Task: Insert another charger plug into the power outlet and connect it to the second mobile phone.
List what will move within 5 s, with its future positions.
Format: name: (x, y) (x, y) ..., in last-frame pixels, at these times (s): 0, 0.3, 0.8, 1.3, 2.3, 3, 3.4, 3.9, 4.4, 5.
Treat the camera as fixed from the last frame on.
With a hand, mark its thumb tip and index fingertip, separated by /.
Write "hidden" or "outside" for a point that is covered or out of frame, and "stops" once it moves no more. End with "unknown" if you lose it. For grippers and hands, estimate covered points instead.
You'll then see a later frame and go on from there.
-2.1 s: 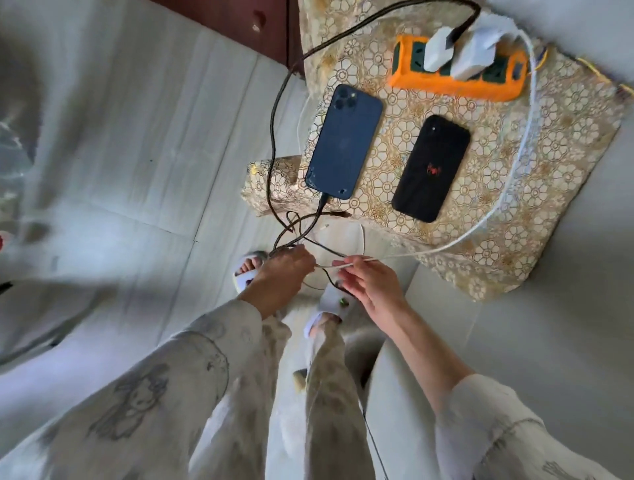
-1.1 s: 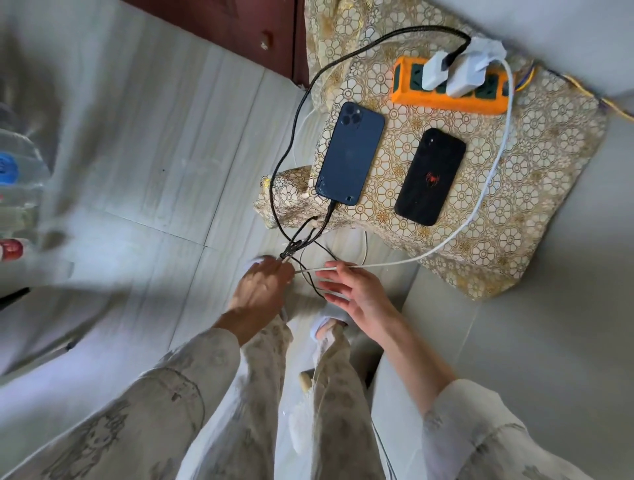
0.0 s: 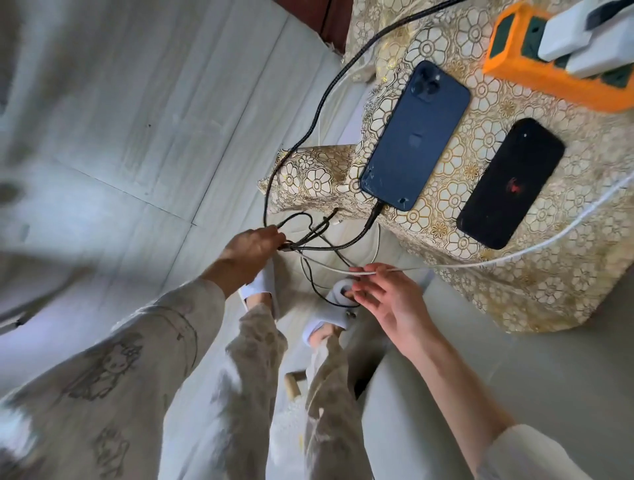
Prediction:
white charging cable: (505, 257) (503, 262) (536, 284) outside hidden hidden hidden hidden hidden hidden
black charging cable: (267, 198) (356, 374) stops
left hand: (263, 250)/(280, 237) (241, 223)/(256, 215) (212, 262)/(226, 259) (392, 363)/(402, 309) unknown
right hand: (370, 268)/(363, 271) (365, 260)/(357, 260) (379, 272)/(363, 272) outside unknown

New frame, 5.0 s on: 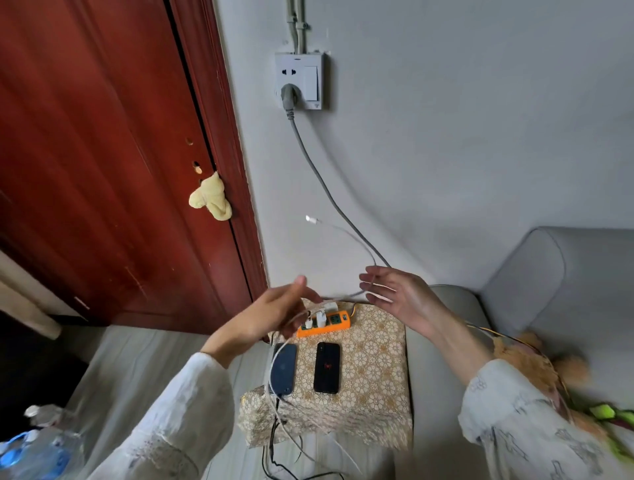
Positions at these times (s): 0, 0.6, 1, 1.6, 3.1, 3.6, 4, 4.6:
white charging cable: (347, 296) (338, 375) (341, 370) (295, 353) (294, 358) (294, 360) (294, 366) (294, 366)
black phone with red emblem: (327, 367) (327, 367) (327, 367) (324, 362) (332, 365) (329, 369) (326, 369) (310, 369)
left hand: (308, 280)/(324, 307) (297, 300)/(311, 306) (285, 288)/(297, 289) (277, 384)/(284, 386) (313, 375)/(314, 380) (310, 387)/(313, 396) (281, 395)/(284, 390) (272, 403)/(279, 379)
right hand: (374, 276)/(365, 272) (358, 263)/(347, 263) (304, 338)/(300, 344) (326, 359)/(330, 368) (322, 356)/(325, 365) (316, 365)/(322, 375) (309, 376)/(330, 373) (298, 375)/(323, 361)

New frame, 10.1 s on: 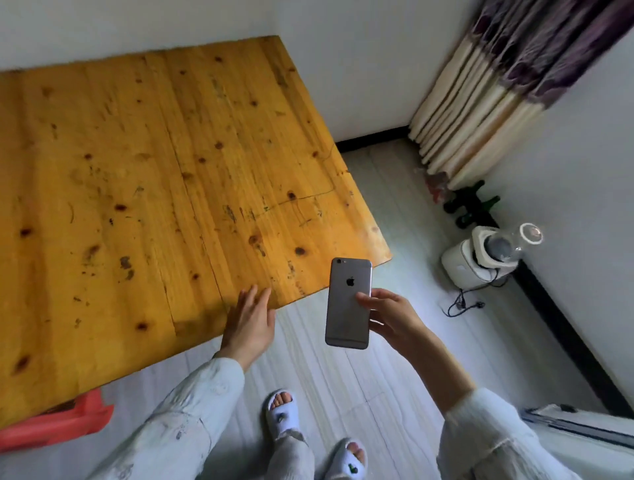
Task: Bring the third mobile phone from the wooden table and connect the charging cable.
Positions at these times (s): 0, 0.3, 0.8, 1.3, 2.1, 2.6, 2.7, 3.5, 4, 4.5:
silver iPhone: (349, 303) (513, 400) outside hidden hidden hidden hidden hidden hidden hidden
left hand: (271, 306)/(267, 284) (442, 356)/(442, 339) outside unknown
right hand: (356, 297)/(357, 299) (536, 402)/(527, 397) unknown

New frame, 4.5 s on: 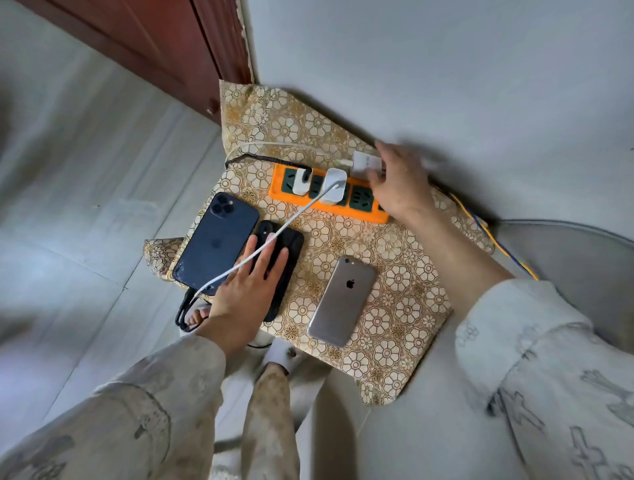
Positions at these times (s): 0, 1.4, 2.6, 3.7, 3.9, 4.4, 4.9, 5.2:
white charger plug: (367, 164) (376, 190) (362, 193) hidden hidden (366, 198) stops
off-white charging cable: (272, 144) (307, 148) (296, 150) (247, 157) (294, 197) (287, 257) hidden hidden
left hand: (253, 287)/(284, 243) (256, 287)/(283, 243) (258, 286)/(284, 242) (197, 202)/(198, 142) (241, 216)/(261, 204) (289, 227)/(309, 259) unknown
right hand: (369, 168)/(378, 139) (372, 210)/(385, 177) (361, 207)/(365, 179) (277, 172)/(301, 196) (305, 207)/(321, 217) (213, 322)/(227, 273) unknown

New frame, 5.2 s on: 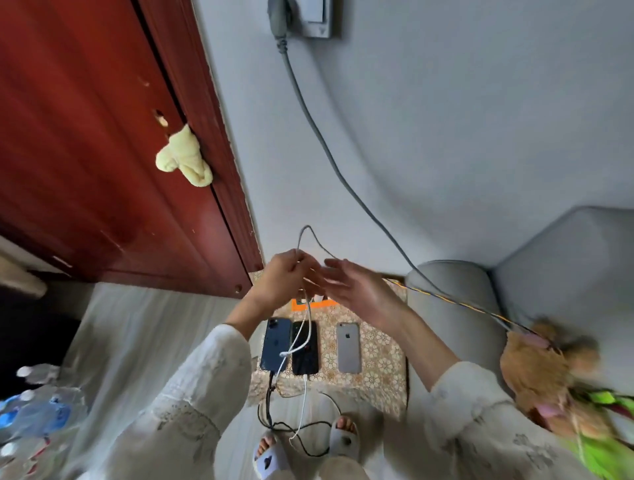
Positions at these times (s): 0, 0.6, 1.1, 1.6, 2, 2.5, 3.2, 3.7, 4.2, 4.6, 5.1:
silver iPhone: (349, 347) (349, 347) (349, 347) (349, 347) (349, 347) (349, 347) (348, 342) (336, 328) (331, 268) (334, 272) (340, 269)
off-white charging cable: (305, 229) (303, 255) (314, 263) (312, 307) (322, 277) (282, 281) (279, 304) (278, 297) (301, 281) (305, 282) hidden
left hand: (312, 259)/(320, 271) (258, 258)/(255, 299) (281, 268)/(292, 282) (315, 278)/(304, 252) (315, 289)/(323, 299) (296, 311)/(306, 314) (284, 362)/(289, 362) (299, 337)/(305, 332) (299, 283)/(305, 280) (302, 283)/(309, 282) (301, 278)/(301, 283)
right hand: (334, 262)/(320, 265) (361, 284)/(356, 291) (348, 280)/(344, 286) (348, 275)/(343, 271) (346, 273)/(346, 271) (358, 313)/(358, 314) (334, 351)/(361, 340) (333, 313)/(330, 331) (334, 252)/(317, 275) (336, 255)/(319, 279) (333, 252)/(330, 269)

